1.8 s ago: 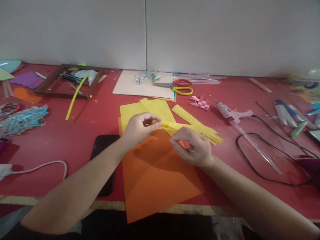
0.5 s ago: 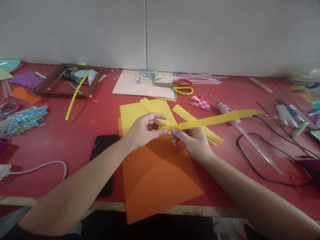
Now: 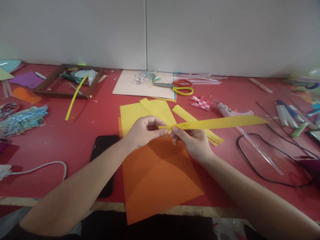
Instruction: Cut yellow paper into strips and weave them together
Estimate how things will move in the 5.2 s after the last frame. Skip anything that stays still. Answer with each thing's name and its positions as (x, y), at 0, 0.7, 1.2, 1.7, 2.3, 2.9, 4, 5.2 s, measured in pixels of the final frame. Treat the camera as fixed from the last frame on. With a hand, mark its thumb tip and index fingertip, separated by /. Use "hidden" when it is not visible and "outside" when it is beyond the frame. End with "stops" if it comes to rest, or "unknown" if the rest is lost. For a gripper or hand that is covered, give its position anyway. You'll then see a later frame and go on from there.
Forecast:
long folded yellow paper strip: (210, 123) (208, 124) (206, 121) (199, 118) (198, 119) (194, 119) (185, 118) (180, 123)
left hand: (169, 132)/(164, 127) (170, 132)/(164, 128) (170, 131)/(167, 130) (169, 131)/(166, 126) (165, 129)/(158, 123) (170, 131)/(169, 122) (170, 137)/(169, 129) (174, 136)/(163, 141)
right hand: (174, 128)/(172, 132) (174, 127)/(173, 130) (172, 127)/(171, 133) (175, 126)/(174, 132) (174, 125)/(174, 134) (170, 131)/(169, 134) (177, 124)/(183, 133) (176, 124)/(179, 131)

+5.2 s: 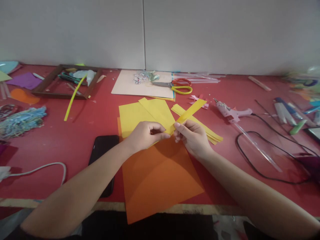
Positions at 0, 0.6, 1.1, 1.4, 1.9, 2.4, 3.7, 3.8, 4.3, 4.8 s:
long folded yellow paper strip: (179, 122) (177, 124) (172, 130) (173, 130) (173, 131) (172, 134) (164, 141) stops
left hand: (173, 135)/(162, 140) (172, 140)/(173, 134) (172, 146)/(176, 131) (171, 147)/(176, 132) (170, 147)/(178, 132) (171, 150)/(179, 134) (169, 142)/(180, 131) (169, 142)/(180, 131) (168, 140)/(178, 126) (170, 143)/(178, 130)
right hand: (175, 123)/(178, 130) (175, 123)/(176, 131) (179, 120)/(182, 128) (179, 121)/(182, 129) (179, 120)/(186, 131) (181, 118)/(186, 128) (179, 119)/(182, 129) (179, 118)/(183, 130) (177, 121)/(177, 124) (185, 117)/(189, 120)

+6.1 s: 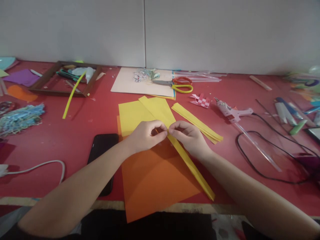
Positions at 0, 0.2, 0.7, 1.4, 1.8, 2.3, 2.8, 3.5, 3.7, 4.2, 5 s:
long folded yellow paper strip: (187, 160) (189, 161) (185, 156) (168, 131) (169, 134) (166, 129) (150, 114) (165, 154) (168, 157) (187, 157) (190, 165)
left hand: (167, 133)/(165, 136) (168, 135)/(167, 137) (170, 128)/(166, 133) (152, 106)/(146, 110) (170, 129)/(161, 125) (168, 122)/(160, 121) (150, 107)/(142, 112) (174, 142)/(165, 140) (177, 148)/(170, 147) (167, 131)/(164, 131) (170, 135)/(168, 136)
right hand: (169, 130)/(170, 132) (171, 132)/(171, 134) (171, 129)/(173, 132) (172, 132)/(173, 133) (171, 132)/(172, 135) (172, 131)/(172, 134) (172, 132)/(173, 133) (176, 123)/(175, 127) (172, 128)/(174, 135) (171, 133)/(173, 138) (171, 135)/(171, 136)

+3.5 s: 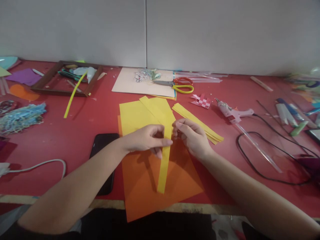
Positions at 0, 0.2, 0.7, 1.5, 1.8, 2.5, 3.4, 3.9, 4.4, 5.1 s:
long folded yellow paper strip: (166, 153) (168, 157) (188, 157) (190, 165) (188, 162) (164, 125) (145, 111) (165, 139) (176, 129) (173, 133)
left hand: (175, 142)/(166, 139) (177, 148)/(170, 147) (168, 131)/(165, 131) (171, 135)/(169, 136) (171, 132)/(168, 134) (150, 101)/(142, 99) (144, 99)/(136, 106) (170, 125)/(166, 121) (166, 122)/(163, 117) (165, 120)/(164, 110)
right hand: (177, 123)/(175, 127) (173, 128)/(175, 135) (172, 133)/(173, 138) (171, 135)/(172, 136) (172, 133)/(174, 135) (173, 132)/(175, 134) (175, 132)/(176, 133) (170, 129)/(172, 134) (178, 123)/(175, 136) (174, 126)/(172, 139)

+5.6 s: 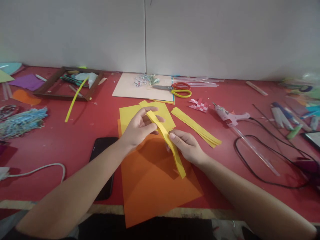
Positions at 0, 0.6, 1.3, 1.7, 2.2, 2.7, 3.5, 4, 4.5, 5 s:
long folded yellow paper strip: (169, 140) (179, 152) (179, 153) (172, 170) (169, 172) (170, 174) (170, 174) (172, 177) (172, 168) (171, 168)
left hand: (158, 124)/(157, 111) (164, 133)/(163, 128) (165, 125)/(158, 122) (169, 136)/(164, 129) (167, 135)/(166, 138) (167, 136)/(166, 138) (167, 134)/(166, 138) (166, 134)/(164, 137) (167, 134)/(163, 138) (168, 134)/(162, 138)
right hand: (169, 133)/(172, 147) (169, 135)/(170, 137) (168, 133)/(169, 128) (167, 134)/(168, 136) (168, 134)/(169, 138) (168, 136)/(171, 139) (168, 135)/(171, 139) (169, 134)/(173, 138) (171, 131)/(173, 137) (171, 133)/(175, 138)

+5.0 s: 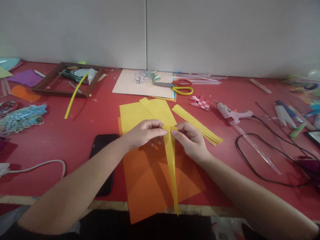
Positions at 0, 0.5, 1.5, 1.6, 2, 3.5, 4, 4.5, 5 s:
long folded yellow paper strip: (171, 165) (174, 168) (169, 171) (172, 171) (173, 161) (170, 152) (169, 145) (170, 144) (172, 144)
left hand: (169, 131)/(163, 136) (169, 129)/(162, 133) (170, 131)/(164, 136) (170, 132)/(164, 137) (170, 134)/(166, 138) (170, 132)/(166, 136) (171, 134)/(170, 137) stops

